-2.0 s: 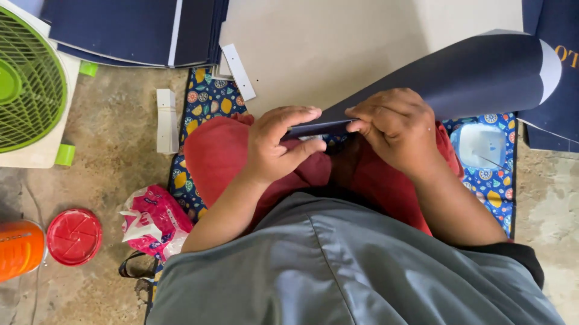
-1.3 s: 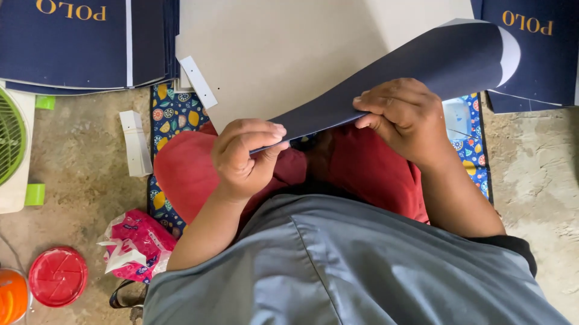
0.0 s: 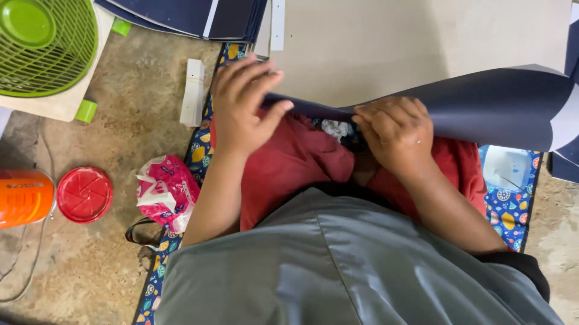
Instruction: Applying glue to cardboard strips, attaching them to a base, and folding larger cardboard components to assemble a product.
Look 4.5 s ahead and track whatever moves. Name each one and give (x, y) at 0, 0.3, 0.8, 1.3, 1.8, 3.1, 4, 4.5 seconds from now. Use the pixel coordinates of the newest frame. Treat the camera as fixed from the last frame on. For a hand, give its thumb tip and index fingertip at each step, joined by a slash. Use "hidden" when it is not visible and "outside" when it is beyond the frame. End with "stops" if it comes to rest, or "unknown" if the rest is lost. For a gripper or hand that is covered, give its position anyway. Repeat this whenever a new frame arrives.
navy POLO paper bag sheet: (425, 107) (412, 94) (420, 97) (419, 102) (409, 119) (401, 122) (395, 99) (393, 102)
left hand: (295, 98)/(282, 73) (330, 113)/(324, 110) (331, 112)/(327, 109) (368, 116)/(363, 110) (373, 122)/(365, 118) (369, 122)/(370, 125) (350, 76)/(343, 81) (351, 74)/(344, 79)
right hand: (355, 112)/(363, 111) (337, 113)/(341, 113) (377, 120)/(389, 102) (378, 118)/(387, 112) (449, 126)/(459, 119) outside (531, 89)/(533, 97) (504, 100)/(510, 106)

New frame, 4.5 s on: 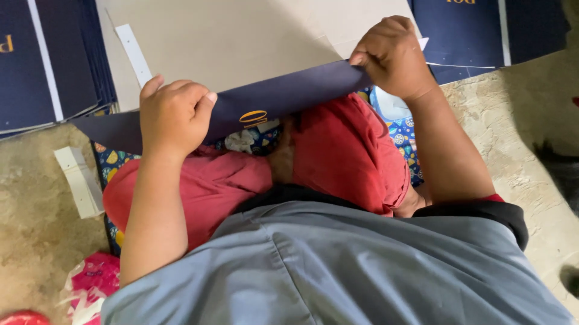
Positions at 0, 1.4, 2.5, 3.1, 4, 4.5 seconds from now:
navy POLO paper bag sheet: (262, 101) (345, 89) (204, 9) (258, 13) (260, 26) (283, 85)
left hand: (208, 94)/(206, 101) (200, 84)/(204, 92) (233, 90)/(226, 76) (244, 82)/(250, 63) (280, 81)/(273, 52) (313, 118)/(296, 97)
right hand: (352, 59)/(357, 63) (466, 63)/(458, 50) (286, 69)/(290, 54) (316, 77)/(322, 74) (362, 56)/(373, 36) (391, 101)/(414, 77)

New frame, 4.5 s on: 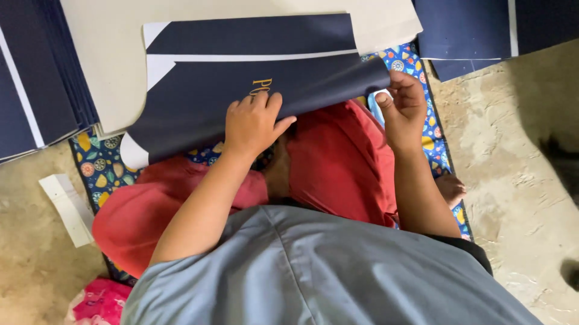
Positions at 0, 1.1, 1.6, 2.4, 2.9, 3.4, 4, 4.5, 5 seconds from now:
navy POLO paper bag sheet: (258, 86) (259, 109) (257, 112) (273, 110) (275, 108) (272, 113) (274, 111) (281, 112) (271, 117)
left hand: (292, 117)/(274, 97) (294, 127)/(285, 120) (305, 124)/(293, 118) (274, 127)/(268, 121) (281, 117)/(278, 120) (270, 119)/(272, 130) (262, 123)/(267, 134) (236, 146)/(224, 138) (224, 147)/(213, 143)
right hand: (370, 96)/(391, 70) (364, 118)/(368, 95) (335, 124)/(339, 107) (333, 124)/(340, 103) (305, 130)/(310, 114) (285, 136)/(292, 119) (282, 128)/(289, 125) (293, 124)/(299, 117) (269, 135)/(275, 130)

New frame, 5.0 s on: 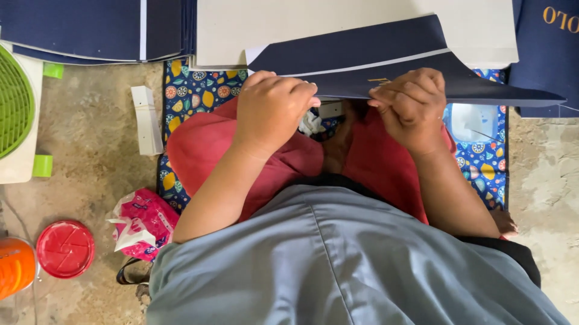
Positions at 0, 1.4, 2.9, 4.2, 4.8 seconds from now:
navy POLO paper bag sheet: (375, 79) (334, 71) (287, 84) (169, 27) (193, 26)
left hand: (319, 96)/(311, 90) (290, 67)/(289, 73) (241, 92)/(238, 99) (221, 133)/(193, 88) (198, 88)/(189, 92)
right hand: (367, 96)/(372, 95) (436, 77)/(448, 71) (357, 92)/(359, 85) outside (259, 23)/(271, 15)

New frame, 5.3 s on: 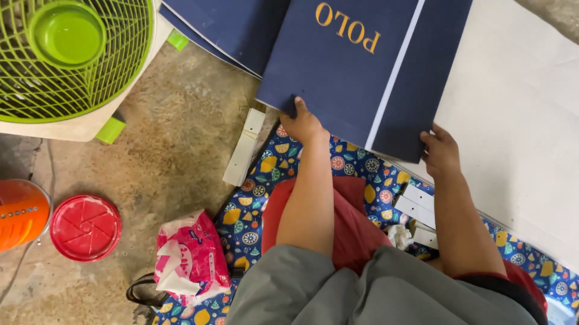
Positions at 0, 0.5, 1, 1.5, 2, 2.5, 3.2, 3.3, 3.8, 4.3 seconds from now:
navy POLO paper bag sheet: (362, 50) (286, 21) (292, 12) stops
white cardboard strip with holes: (418, 209) (418, 209) (418, 209) (418, 209) (435, 189) (419, 184) (426, 189) (439, 189) outside outside
thin glue applicator stick: hidden hidden hidden (518, 290) (518, 290) (518, 290) (518, 290) (518, 290) (524, 298) (530, 305)
left hand: (301, 92)/(292, 95) (302, 102)/(288, 103) (334, 104)/(319, 93) (394, 185)/(407, 172) (380, 179)/(387, 173) (380, 180)/(385, 174) (388, 173)/(391, 168) (400, 174)/(399, 170) (497, 245)/(500, 235) (531, 286)/(530, 270)
right hand: (425, 132)/(433, 125) (356, 75)/(365, 62) (389, 183)/(389, 177) (485, 202)/(483, 193) (442, 198)/(440, 187) (407, 193)/(407, 185) (413, 194)/(414, 186) (424, 192)/(425, 188) (572, 302)/(578, 304) (514, 301)/(520, 302)

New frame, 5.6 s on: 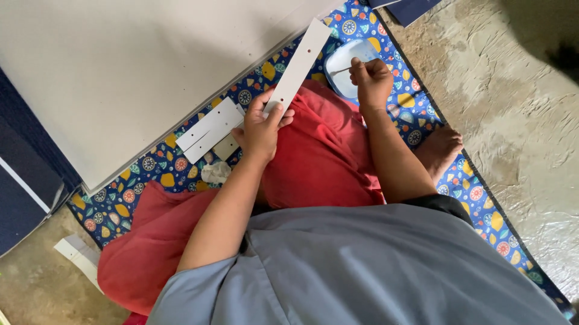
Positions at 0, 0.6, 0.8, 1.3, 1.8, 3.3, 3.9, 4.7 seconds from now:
white cardboard strip with holes: (298, 69) (298, 71) (300, 71) (280, 84) (269, 86) (257, 90) (250, 90) (253, 86)
thin glue applicator stick: (346, 70) (341, 67) (338, 72) (335, 61) (298, 80) (297, 71) (294, 76) (262, 110)
left hand: (281, 105)/(277, 90) (280, 107)/(276, 93) (280, 108)/(278, 93) (265, 118)/(261, 99) (247, 122)/(247, 99) (235, 127)/(230, 107) (226, 127)/(227, 105) (224, 129)/(222, 107)
right hand: (357, 60)/(361, 71) (345, 66)/(351, 71) (336, 71)/(342, 75) (365, 61)/(368, 64) (310, 86)/(317, 85) (324, 75)/(338, 76) (319, 76)/(327, 81) (278, 107)/(291, 107)

